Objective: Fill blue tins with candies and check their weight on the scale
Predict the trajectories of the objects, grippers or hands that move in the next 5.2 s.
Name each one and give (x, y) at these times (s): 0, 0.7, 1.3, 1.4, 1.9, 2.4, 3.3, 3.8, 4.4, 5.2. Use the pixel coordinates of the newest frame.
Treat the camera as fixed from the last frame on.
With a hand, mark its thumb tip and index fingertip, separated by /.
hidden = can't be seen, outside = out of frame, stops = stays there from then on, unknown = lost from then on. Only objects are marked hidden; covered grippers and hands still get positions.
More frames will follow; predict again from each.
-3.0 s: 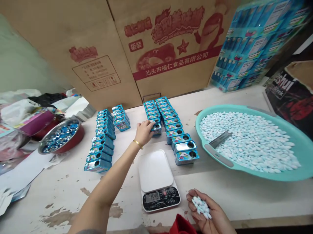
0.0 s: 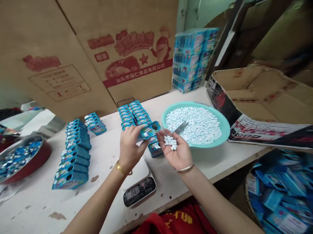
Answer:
handful of white candies: (171, 142) (183, 123) (169, 169) (168, 174) (169, 192) (172, 193) (157, 177) (182, 199) (170, 192) (168, 192)
blue candy tin: (150, 131) (166, 119) (128, 162) (131, 163) (134, 164) (134, 164) (134, 164) (134, 164) (134, 164) (131, 165)
left hand: (149, 139)/(147, 129) (168, 124)/(171, 118) (129, 169)/(123, 161) (131, 169)/(125, 161) (170, 207)/(170, 202) (169, 194)/(171, 190) (134, 161)/(135, 159) (174, 196)/(174, 192) (155, 183)/(157, 182) (136, 171)/(128, 155)
right hand: (171, 133)/(168, 130) (184, 116)/(185, 114) (168, 160)/(164, 156) (167, 165)/(163, 161) (167, 183)/(160, 179) (168, 182)/(162, 178) (156, 168)/(151, 165) (176, 188)/(169, 180) (169, 184)/(163, 178) (167, 183)/(161, 178)

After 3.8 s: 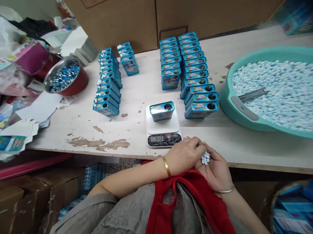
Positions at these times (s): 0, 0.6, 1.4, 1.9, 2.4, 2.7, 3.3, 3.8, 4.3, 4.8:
handful of white candies: (205, 158) (197, 149) (196, 148) (197, 143) (196, 140) (199, 139) (202, 151) (200, 160) (197, 156) (187, 134)
blue candy tin: (162, 111) (162, 111) (160, 110) (166, 85) stops
blue candy tin: (130, 66) (130, 66) (130, 66) (130, 66) (126, 61) (131, 65) (168, 110) (162, 112) (162, 112) (168, 116)
left hand: (201, 153)/(201, 150) (191, 135)/(193, 136) (170, 117)/(166, 96) (166, 87)/(167, 77) (130, 61)/(127, 56) (133, 66)/(131, 65) (181, 120)/(179, 109) (194, 156)/(196, 151) (194, 150)/(195, 141) (165, 121)/(169, 111)
right hand: (202, 147)/(198, 139) (197, 142)/(194, 135) (196, 140)/(193, 134) (197, 136)/(194, 130) (192, 135)/(192, 128) (199, 133)/(197, 127) (203, 142)/(198, 136) (196, 148)/(193, 142) (193, 145)/(192, 139) (188, 123)/(186, 119)

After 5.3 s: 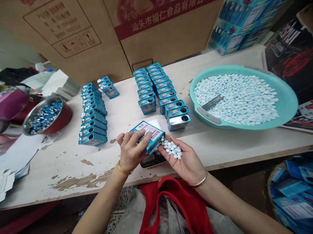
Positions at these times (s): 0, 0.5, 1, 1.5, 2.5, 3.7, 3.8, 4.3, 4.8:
handful of white candies: (172, 148) (174, 147) (180, 144) (174, 142) (156, 155) (141, 157) (140, 155) (145, 143) (144, 145)
blue candy tin: (148, 136) (143, 121) (148, 115) stops
blue candy tin: (111, 91) (111, 91) (111, 91) (108, 90) (113, 145) (118, 144) (121, 141) (125, 140) (127, 144)
left hand: (148, 144)/(152, 135) (147, 126)/(138, 116) (146, 113)/(137, 102) (110, 91)/(109, 88) (117, 149)/(115, 141) (120, 147)/(114, 134) (123, 147)/(120, 136) (129, 149)/(135, 143) (126, 150)/(123, 141)
right hand: (170, 139)/(167, 135) (173, 139)/(167, 136) (178, 139)/(174, 136) (171, 136)/(168, 133) (156, 149)/(153, 145) (140, 149)/(136, 148) (139, 144)/(134, 144) (143, 135)/(140, 132) (144, 137)/(141, 135)

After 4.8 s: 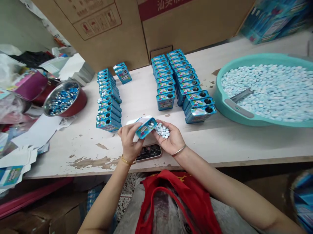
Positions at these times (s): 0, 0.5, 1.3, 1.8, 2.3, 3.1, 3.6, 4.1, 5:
handful of white candies: (162, 131) (171, 138) (179, 149) (169, 144) (163, 137) (182, 143) (181, 147) (174, 149) (167, 145)
blue candy tin: (146, 127) (136, 129) stops
left hand: (144, 133)/(142, 124) (138, 135)/(129, 123) (179, 156)/(179, 156) (170, 150)/(171, 148) (157, 137)/(157, 136) (111, 128)/(110, 125) (116, 130)/(114, 129) (139, 134)/(133, 118) (150, 135)/(151, 133)
right hand: (162, 123)/(160, 120) (171, 132)/(166, 128) (175, 143)/(172, 140) (165, 137)/(162, 135) (162, 129)/(159, 127) (183, 137)/(179, 132) (181, 141)/(177, 135) (173, 143)/(169, 140) (168, 138)/(164, 135)

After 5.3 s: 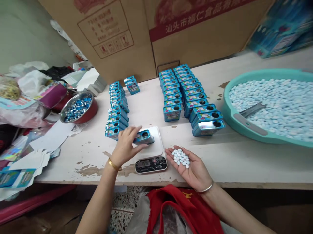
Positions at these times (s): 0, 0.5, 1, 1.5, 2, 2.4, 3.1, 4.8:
handful of white candies: (181, 157) (185, 154) (185, 153) (185, 153) (185, 175) (189, 179) (173, 154) (190, 158)
blue candy tin: (143, 137) (172, 117) stops
blue candy tin: (133, 86) (133, 86) (131, 84) (144, 128) (143, 140) (143, 140) (143, 140) (175, 126)
left hand: (147, 142)/(144, 129) (175, 123)/(176, 112) (133, 82)/(132, 81) (145, 126)/(141, 127) (181, 181)/(180, 171) (185, 177)/(184, 174) (169, 159)/(172, 158) (176, 131)/(178, 121)

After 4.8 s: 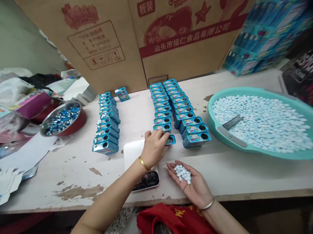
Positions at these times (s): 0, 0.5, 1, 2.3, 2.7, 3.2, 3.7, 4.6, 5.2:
handful of white candies: (183, 174) hidden hidden (180, 193) (165, 175) (168, 171) (173, 169) (170, 182) (170, 178)
blue candy tin: (122, 94) (121, 93) (125, 102) (135, 155) stops
left hand: (168, 145)/(169, 135) (126, 96)/(123, 89) (126, 101)/(124, 101) (177, 193)/(178, 190) (154, 174)/(157, 172) (130, 146)/(132, 145) (132, 140)/(135, 138) (164, 185)/(165, 174) (152, 168)/(154, 165)

